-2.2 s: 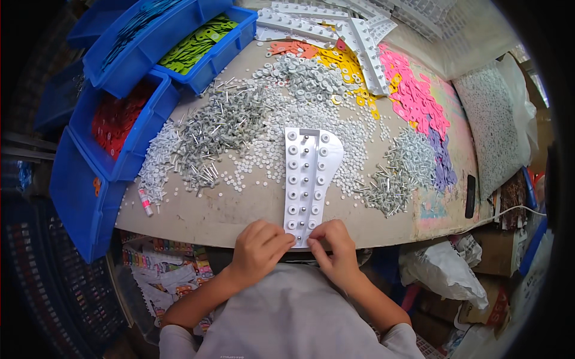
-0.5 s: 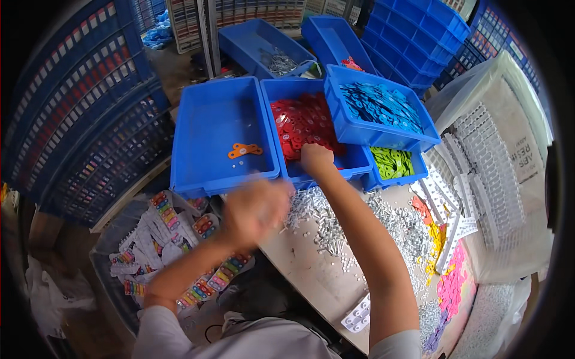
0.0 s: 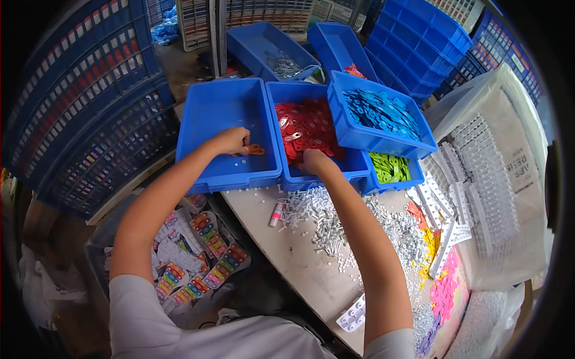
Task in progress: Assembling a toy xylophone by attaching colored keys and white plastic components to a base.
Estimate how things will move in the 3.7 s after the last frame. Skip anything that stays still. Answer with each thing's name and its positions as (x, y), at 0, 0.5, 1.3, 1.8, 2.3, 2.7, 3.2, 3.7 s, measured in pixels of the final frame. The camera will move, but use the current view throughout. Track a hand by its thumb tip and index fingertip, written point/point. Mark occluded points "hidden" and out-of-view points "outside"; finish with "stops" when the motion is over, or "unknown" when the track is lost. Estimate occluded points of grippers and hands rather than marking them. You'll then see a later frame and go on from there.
orange xylophone key: (252, 149) (239, 111) (386, 259) (387, 273) stops
left hand: (246, 155)/(244, 146) (241, 110)/(241, 108) (376, 254)/(372, 252) (379, 269)/(383, 261) (399, 133)/(404, 118) (341, 120)/(339, 117) (341, 122)/(336, 121) (355, 104)/(352, 104)
right hand: (295, 170)/(305, 160) (329, 162)/(332, 157) (383, 278)/(386, 279) (380, 279)/(400, 277) (385, 280)/(397, 277) (400, 199)/(406, 194) (387, 165)/(386, 165) (405, 210)/(408, 205)

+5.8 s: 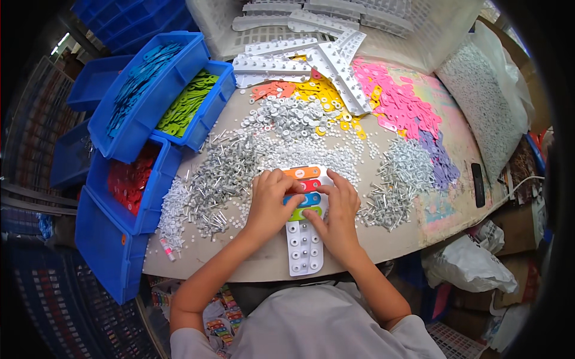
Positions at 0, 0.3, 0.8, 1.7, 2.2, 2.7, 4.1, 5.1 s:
salmon xylophone key: hidden hidden hidden hidden hidden (245, 118) (308, 226) (304, 227)
yellow xylophone key: hidden hidden hidden hidden (356, 140) (366, 172) (306, 240) (304, 240)
left hand: (302, 199)/(296, 193) (286, 173)/(281, 165) (250, 126)/(250, 128) (266, 139)/(254, 135) (261, 130)/(252, 133) (245, 124)/(243, 127) (304, 227)/(296, 220) (271, 237)/(272, 235)
right hand: (307, 214)/(319, 189) (309, 214)/(321, 189) (328, 204)/(335, 195) (357, 136)/(365, 128) (358, 146)/(360, 140) (373, 172)/(371, 173) (307, 239)/(321, 215) (393, 122)/(401, 122)

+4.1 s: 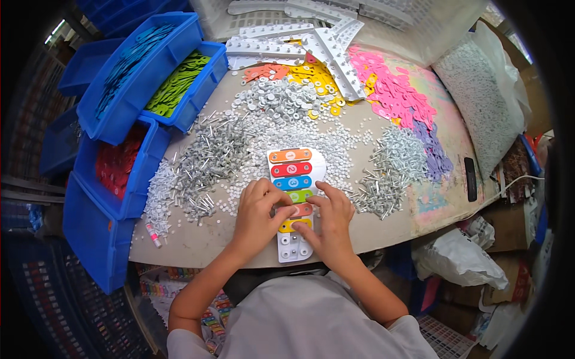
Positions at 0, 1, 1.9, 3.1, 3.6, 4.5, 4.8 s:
left hand: (293, 211)/(284, 204) (258, 223)/(259, 220) (284, 236)/(270, 212) (264, 228)/(256, 213) (273, 244)/(266, 227) (250, 232)/(246, 220) (248, 230)/(249, 228)
right hand: (296, 225)/(310, 199) (386, 110)/(394, 111) (300, 237)/(312, 230) (443, 160)/(442, 158) (311, 251)/(310, 247) (402, 199)/(402, 203) (419, 183)/(421, 182)

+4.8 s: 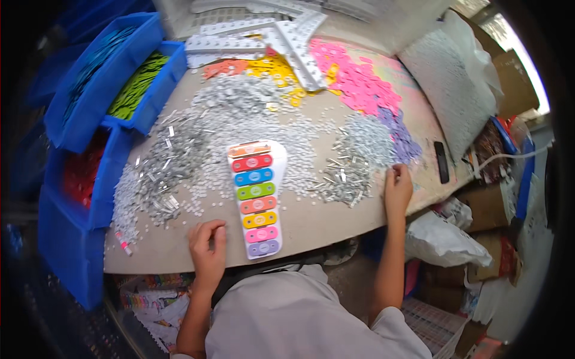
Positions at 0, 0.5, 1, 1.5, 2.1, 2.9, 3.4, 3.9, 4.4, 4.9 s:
small white plastic pin: hidden hidden (309, 159) (274, 146) (275, 146) hidden hidden (273, 147) stops
left hand: (220, 228)/(221, 226) (159, 229)/(156, 226) (142, 218)/(138, 221) (180, 184)/(184, 184) (242, 147)/(242, 148) (248, 147)/(242, 157) (253, 146)/(245, 152) (175, 168)/(175, 162) (150, 177)/(147, 178) (151, 176)/(157, 178)
right hand: (391, 171)/(394, 170) (400, 172)/(402, 171) (321, 164)/(319, 160) (280, 142)/(285, 139) (280, 145)/(284, 141) (273, 142)/(287, 142) (273, 149)/(288, 150) (395, 153)/(396, 151) (397, 168)/(399, 164) (394, 162)/(393, 162)

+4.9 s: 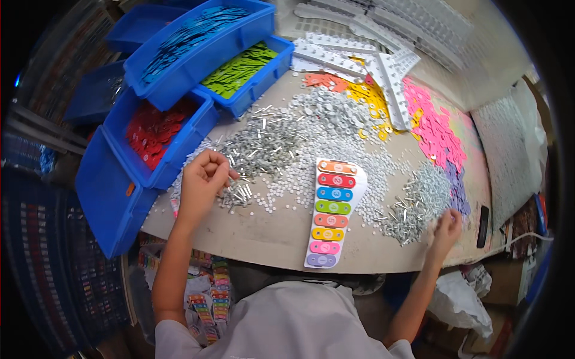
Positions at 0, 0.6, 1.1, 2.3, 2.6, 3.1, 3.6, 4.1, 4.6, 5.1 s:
left hand: (226, 161)/(230, 164) (316, 174)/(318, 175) (322, 174)/(318, 172) (292, 180)/(288, 172) (205, 176)/(202, 176) (202, 185)/(198, 187) (204, 183)/(201, 185) (283, 196)/(283, 193) (317, 191)/(319, 188) (326, 189)/(319, 173)
right hand: (442, 211)/(441, 211) (351, 179)/(352, 183) (350, 179)/(361, 171) (363, 192)/(382, 197) outside/(391, 343) (409, 316)/(419, 289) (444, 219)/(445, 221) (420, 201)/(420, 200) (349, 195)/(353, 191) (347, 193)/(359, 173)

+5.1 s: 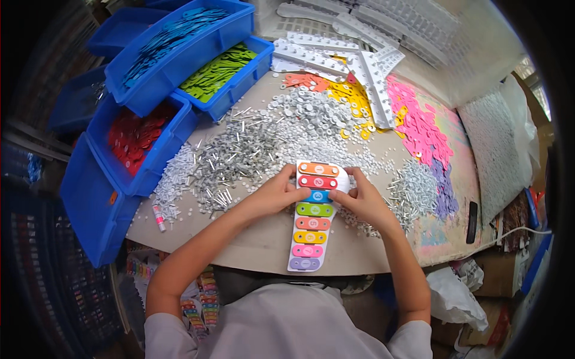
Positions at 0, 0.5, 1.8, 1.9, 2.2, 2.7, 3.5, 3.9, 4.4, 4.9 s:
left hand: (309, 190)/(302, 174) (310, 193)/(304, 177) (179, 190)/(178, 190) (178, 190)/(177, 191) (253, 222)/(253, 218) (295, 202)/(298, 198) (301, 205)/(291, 186) (311, 208)/(304, 202) (308, 208)/(299, 201) (284, 204)/(274, 191)
right hand: (330, 194)/(343, 173) (330, 193)/(340, 175) (433, 213)/(436, 211) (433, 214)/(436, 211) (431, 215)/(432, 212) (338, 200)/(343, 197) (327, 211)/(337, 211) (328, 210)/(334, 215) (326, 207)/(328, 209) (343, 206)/(343, 215)

